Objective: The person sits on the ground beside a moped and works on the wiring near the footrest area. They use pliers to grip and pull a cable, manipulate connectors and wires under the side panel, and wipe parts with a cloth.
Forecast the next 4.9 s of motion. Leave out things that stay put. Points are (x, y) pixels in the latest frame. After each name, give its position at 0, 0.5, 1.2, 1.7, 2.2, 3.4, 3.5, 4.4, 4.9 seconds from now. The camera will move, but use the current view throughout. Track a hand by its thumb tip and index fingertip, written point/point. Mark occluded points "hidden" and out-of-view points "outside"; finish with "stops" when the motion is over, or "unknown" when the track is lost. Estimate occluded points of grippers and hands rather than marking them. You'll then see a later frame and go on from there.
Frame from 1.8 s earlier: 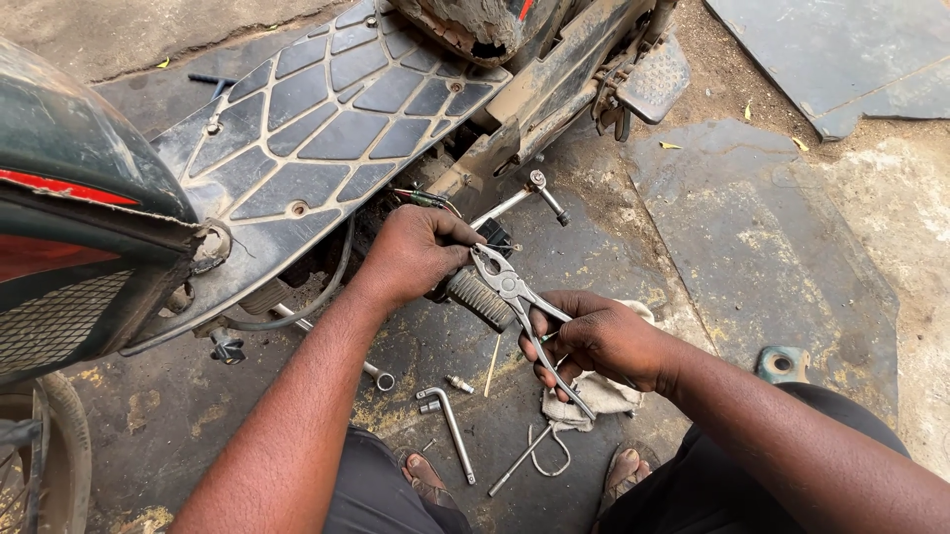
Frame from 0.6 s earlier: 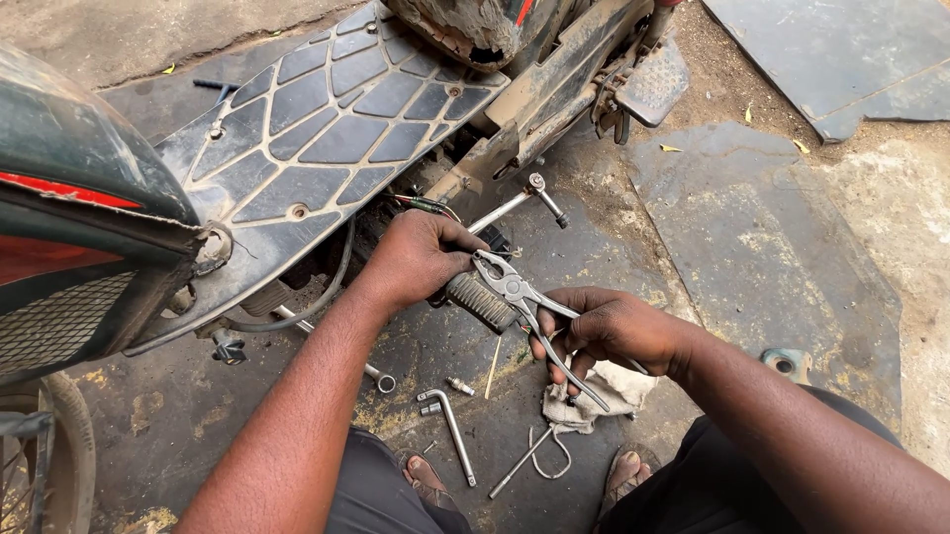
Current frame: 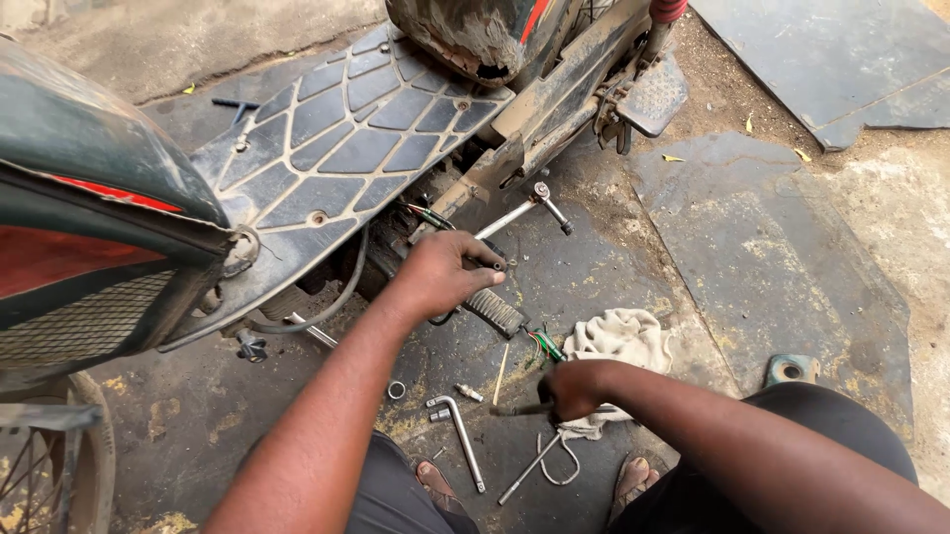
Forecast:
steel pliers: (531, 408) (546, 449) (546, 449) (546, 449) hidden hidden hidden hidden hidden
black connector with red and green wires: (478, 264) (488, 253) (458, 194) (444, 202) (440, 210) (456, 204) (454, 208) (453, 205) (446, 215)
left hand: (499, 280)/(496, 265) (485, 238)/(485, 228) (414, 184)/(381, 181) (409, 188)/(389, 166) (401, 198)/(400, 198) (413, 213)/(423, 201) (408, 214)/(417, 201) (415, 222)/(420, 209) (418, 216)/(423, 210)
right hand: (551, 408)/(553, 406) (495, 253)/(502, 242) (499, 204)/(506, 201) (480, 224)/(487, 210) (467, 216)/(475, 208) (457, 215)/(471, 203) (457, 215)/(473, 211) (457, 204)/(464, 201) (451, 207)/(462, 196)

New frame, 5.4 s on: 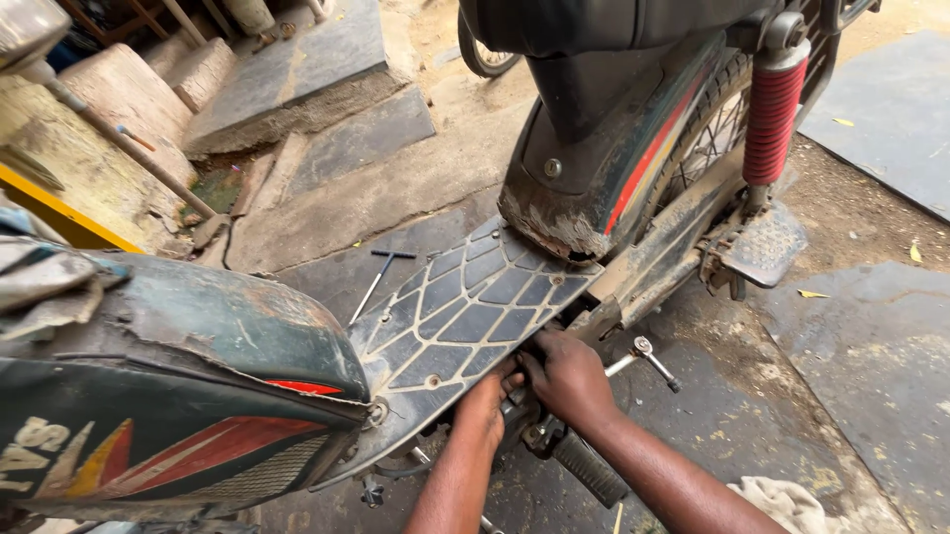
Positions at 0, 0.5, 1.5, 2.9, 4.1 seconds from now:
right hand: (524, 356)/(530, 344) (521, 355)/(525, 344) (528, 351)/(530, 338) (531, 345)/(524, 323) (530, 346)/(527, 327)

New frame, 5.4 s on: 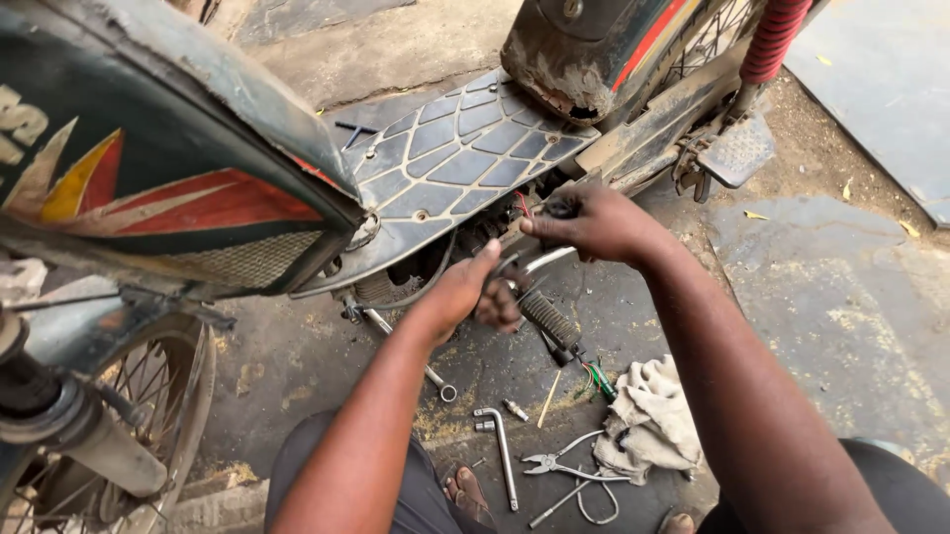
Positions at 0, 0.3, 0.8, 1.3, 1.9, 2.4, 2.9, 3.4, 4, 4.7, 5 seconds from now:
black connector with red and green wires: (546, 209) (517, 257) (525, 227) (524, 206) (509, 207) (509, 207) (510, 206) (508, 208) (496, 208) stops
left hand: (496, 249)/(515, 284) (473, 326)/(455, 334) (473, 316)/(469, 311) (467, 245)/(453, 237) (496, 213)/(468, 205) (496, 213)/(479, 198) (499, 212)/(481, 195) (496, 218)/(476, 201) (493, 215)/(476, 213) (490, 210)/(475, 215) (493, 212)/(479, 204)
right hand: (527, 232)/(545, 221) (526, 294)/(511, 253) (520, 256)/(511, 222) (511, 220)/(527, 193) (522, 211)/(521, 203) (520, 215)/(521, 197) (517, 208)/(518, 202) (505, 214)/(504, 194) (507, 228)/(508, 225) (519, 201)/(516, 205) (510, 208)/(510, 207)

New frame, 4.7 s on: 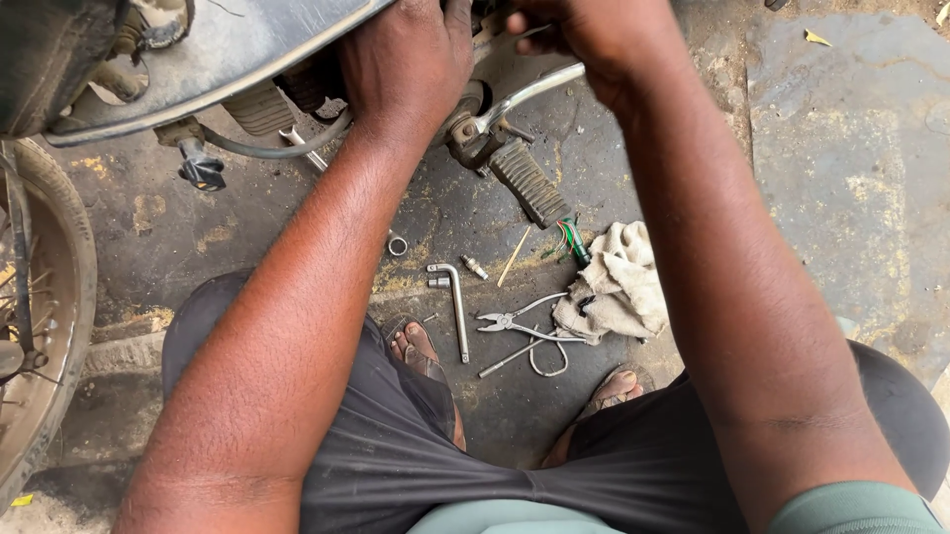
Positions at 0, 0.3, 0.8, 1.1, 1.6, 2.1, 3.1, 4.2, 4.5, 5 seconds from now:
left hand: outside outside outside outside (473, 10)/outside (462, 7)/outside (431, 22)/(418, 5) outside outside outside
right hand: outside outside outside outside (501, 5)/(499, 6) (473, 1)/outside outside outside outside outside

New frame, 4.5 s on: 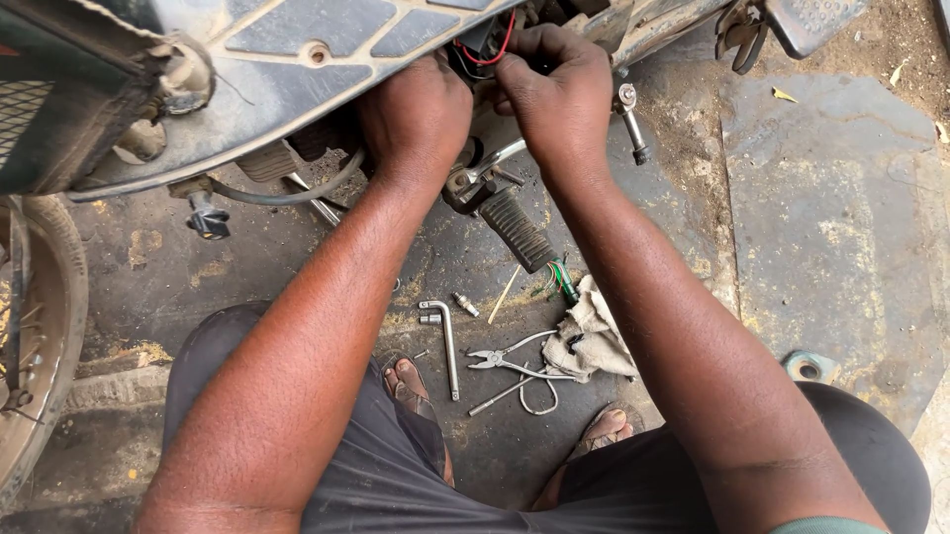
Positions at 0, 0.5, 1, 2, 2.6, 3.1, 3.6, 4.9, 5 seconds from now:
dirty white cloth: (591, 337) (591, 337) (591, 337) (591, 337) (591, 337) (696, 236) (701, 254) stops
black connector with red and green wires: (482, 44) (476, 43) (480, 39) hidden hidden hidden hidden (467, 57) (466, 55)
left hand: (439, 55)/(437, 46) (428, 54)/(426, 46) (424, 52)/(423, 44) (468, 54)/(436, 62) (448, 68)/(423, 74) (430, 97)/(408, 100) unknown
right hand: (505, 50)/(501, 43) (496, 54)/(504, 51) (510, 48)/(523, 34) (497, 81)/(492, 73) (586, 246)/(579, 214) (688, 214)/(722, 215) (560, 341)/(567, 335) (475, 72)/(483, 55) (476, 68)/(483, 53)

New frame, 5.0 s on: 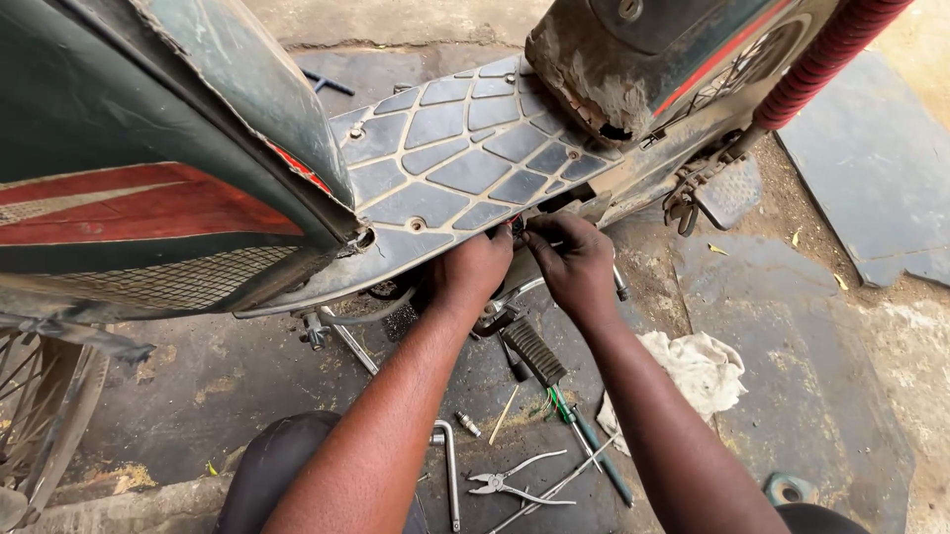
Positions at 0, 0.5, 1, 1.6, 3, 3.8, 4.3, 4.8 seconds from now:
right hand: (529, 236)/(534, 226) (529, 228)/(532, 218) (520, 222)/(525, 217) (519, 228)/(523, 215) (521, 230)/(516, 209) (514, 229)/(519, 218) stops

